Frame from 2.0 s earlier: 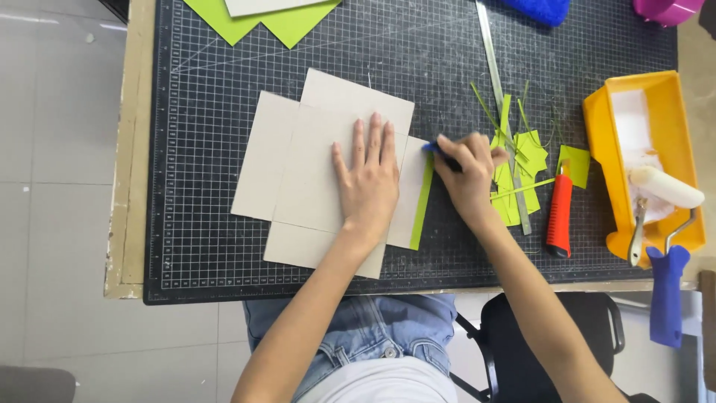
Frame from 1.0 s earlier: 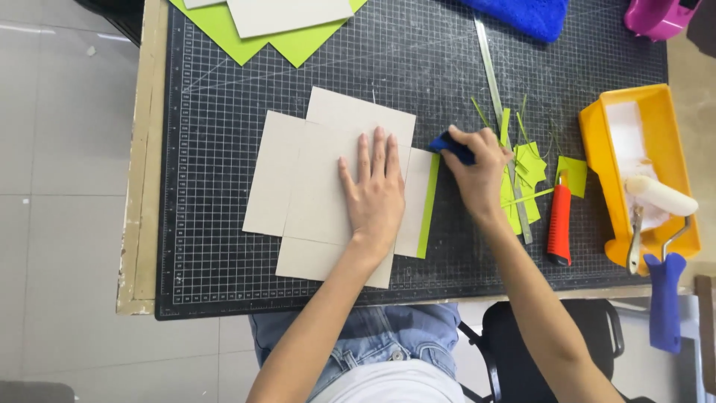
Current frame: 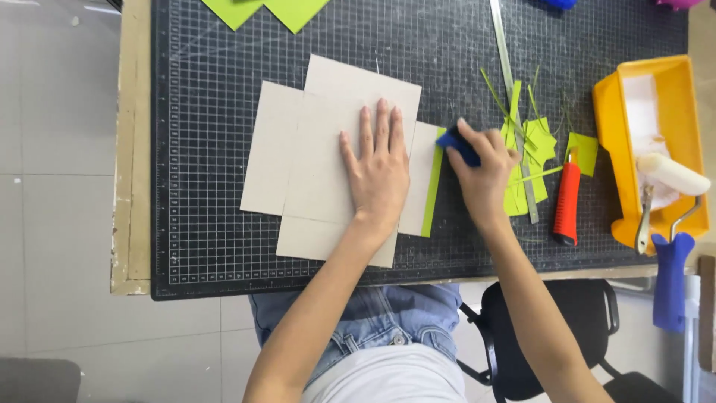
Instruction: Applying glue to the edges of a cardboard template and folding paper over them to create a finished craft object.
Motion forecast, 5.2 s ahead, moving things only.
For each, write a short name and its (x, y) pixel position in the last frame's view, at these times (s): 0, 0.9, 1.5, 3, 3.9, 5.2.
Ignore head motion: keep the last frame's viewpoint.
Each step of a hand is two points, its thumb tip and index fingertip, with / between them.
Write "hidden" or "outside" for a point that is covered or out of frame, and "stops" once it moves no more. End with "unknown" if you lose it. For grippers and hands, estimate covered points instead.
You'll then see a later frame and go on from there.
cardboard template with green strip on a small flap: (340, 161) (340, 161) (340, 161) (340, 161) (340, 161) (327, 151)
blue and black scraper: (458, 144) (453, 171) (464, 140) (435, 247) (443, 208) hidden
blue cloth: (559, 3) (559, 3) (559, 3) hidden hidden outside
left hand: (401, 150)/(399, 113) (401, 149)/(398, 111) (402, 151)/(398, 114) (406, 151)/(396, 109) (401, 148)/(397, 111) (383, 122)/(358, 83)
right hand: (450, 158)/(457, 129) (447, 172)/(453, 147) (452, 141)/(462, 112) (432, 242)/(439, 224) (440, 211)/(444, 193) outside

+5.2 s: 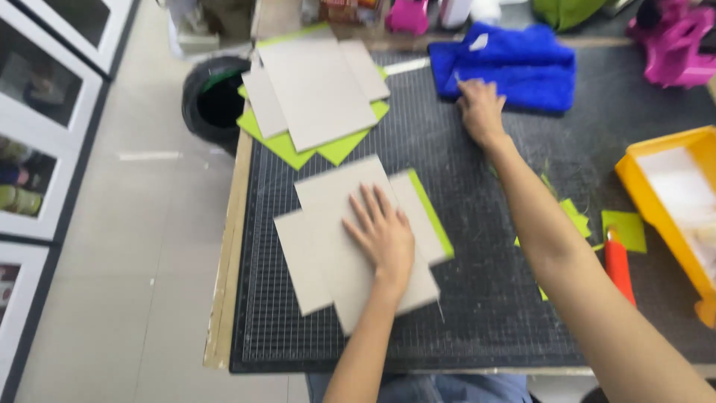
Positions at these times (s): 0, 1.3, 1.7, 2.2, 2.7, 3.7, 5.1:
cardboard template with green strip on a small flap: (358, 241) (359, 224) (375, 265) (378, 270) (545, 69) (516, 110) (516, 110)
cardboard template with green strip on a wide edge: (314, 87) (314, 87) (314, 87) (314, 87) (306, 83) (312, 66) (417, 282)
blue cloth: (506, 69) (448, 101) stops
left hand: (402, 215)/(379, 189) (385, 207)/(379, 181) (393, 246)/(389, 220) (398, 252)/(401, 234) (313, 142)/(301, 134) (299, 93)/(297, 96) (426, 341)/(452, 297)
right hand: (459, 102)/(454, 87) (446, 172)/(443, 158) (422, 217)/(433, 215) (429, 217)/(446, 226) (611, 122)/(613, 100) (476, 223)/(474, 210) (699, 274)/outside

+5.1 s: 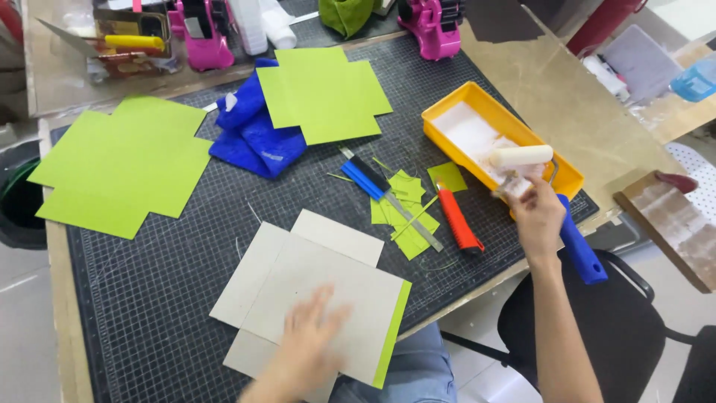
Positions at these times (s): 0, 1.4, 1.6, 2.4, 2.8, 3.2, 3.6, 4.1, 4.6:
cardboard template with green strip on a wide edge: (313, 302) (317, 292) (321, 295) (155, 279) (179, 306) (179, 304) (169, 308) (192, 308) (217, 290)
blue and black scraper: (365, 177) (365, 177) (365, 177) (365, 177) (365, 177) (365, 177) (365, 177) (367, 174) (313, 248)
small glue brush: (517, 190) (544, 172) (538, 177) (475, 192) hidden hidden hidden hidden hidden
left hand: (342, 353)/(345, 301) (360, 359)/(383, 363) (365, 365)/(386, 365) (27, 372)/(57, 335) outside (81, 387)/(61, 385) (158, 376)/(86, 389) (188, 375)/(121, 402) (200, 372)/(136, 396)
right hand: (503, 197)/(516, 179) (538, 167)/(535, 172) (543, 164)/(540, 173) (500, 219)/(486, 218) unknown

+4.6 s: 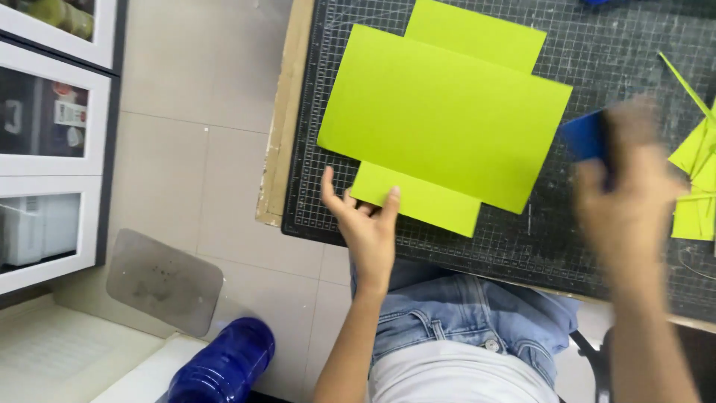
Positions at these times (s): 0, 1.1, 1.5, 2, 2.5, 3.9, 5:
cardboard template with green strip on a wide edge: (443, 118) (447, 104) (442, 106) (446, 104) (495, 128) (479, 126) (489, 135)
blue and black scraper: (593, 143) (463, 174) (421, 163) (368, 144) (511, 220) (409, 198) (469, 227)
left hand: (393, 190)/(331, 169) (408, 179)/(390, 169) (406, 182)/(369, 157) (403, 193)/(337, 160) (429, 173)/(377, 119) (477, 275)/(477, 241) (467, 290)/(474, 262)
right hand: (586, 164)/(617, 113) (481, 185)/(473, 171) (437, 173)/(428, 157) (382, 162)/(370, 130) (513, 224)/(517, 214) (410, 199)/(410, 199) (480, 246)/(454, 234)

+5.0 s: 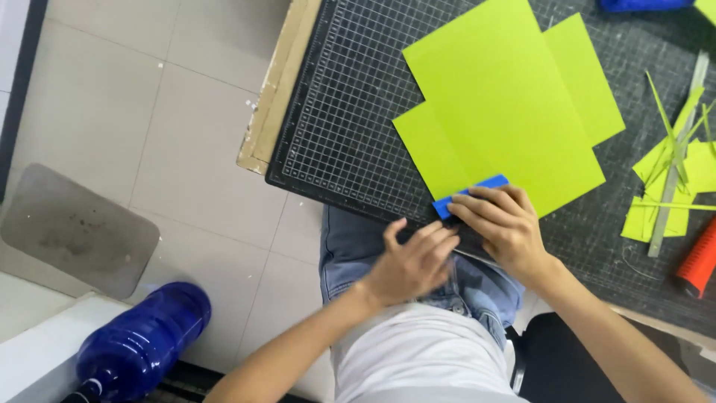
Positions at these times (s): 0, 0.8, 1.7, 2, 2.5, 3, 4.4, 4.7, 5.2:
cardboard template with green strip on a wide edge: (506, 112) (517, 111) (507, 115) (507, 115) (507, 115) (507, 115) (518, 122) (528, 115) (527, 123)
blue and black scraper: (472, 198) (517, 188) (594, 93) outside outside (661, 66) (569, 103) (543, 60) (538, 67)
left hand: (451, 262)/(463, 236) (468, 200)/(466, 140) (469, 203)/(463, 136) (468, 205)/(462, 138) (471, 207)/(463, 136) (474, 206)/(466, 127) (583, 62)/(600, 68) (591, 34)/(598, 64) (586, 8)/outside
right hand: (475, 219)/(451, 205) (515, 199)/(538, 175) (589, 94)/(595, 70) outside (490, 6)/outside (639, 73)/(688, 28) (578, 130)/(574, 104) (550, 96)/(554, 56) (556, 99)/(558, 61)

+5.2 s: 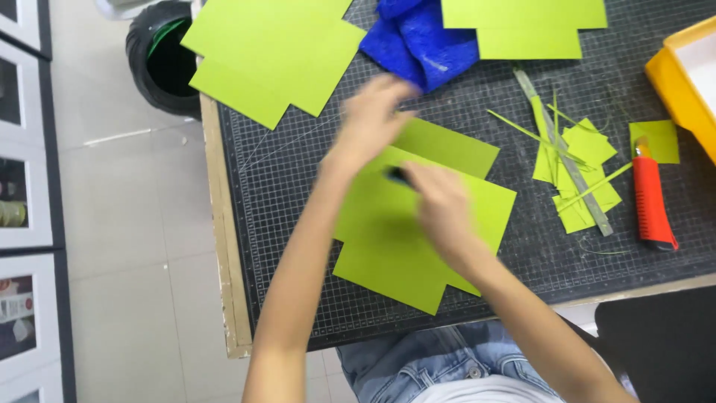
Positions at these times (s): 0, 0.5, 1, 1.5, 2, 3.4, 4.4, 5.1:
cardboard template with green strip on a wide edge: (420, 215) (432, 223) (440, 224) (442, 225) (430, 220) (403, 238) (417, 208) (419, 231)
blue and black scraper: (399, 176) (553, 224) (455, 219) (417, 147) (411, 156) (598, 224) (550, 243) (550, 243)
left hand: (406, 120)/(410, 97) (363, 207)/(337, 187) (374, 209)/(341, 188) (373, 212)/(355, 194) (371, 211)/(358, 188) (331, 261)/(300, 240) (361, 332)/(380, 304) (429, 330)/(407, 309)
right hand: (429, 187)/(408, 166) (557, 221)/(565, 200) (465, 234)/(440, 234) (430, 166)/(408, 166) (428, 160)/(399, 175) (604, 220)/(608, 198) outside outside

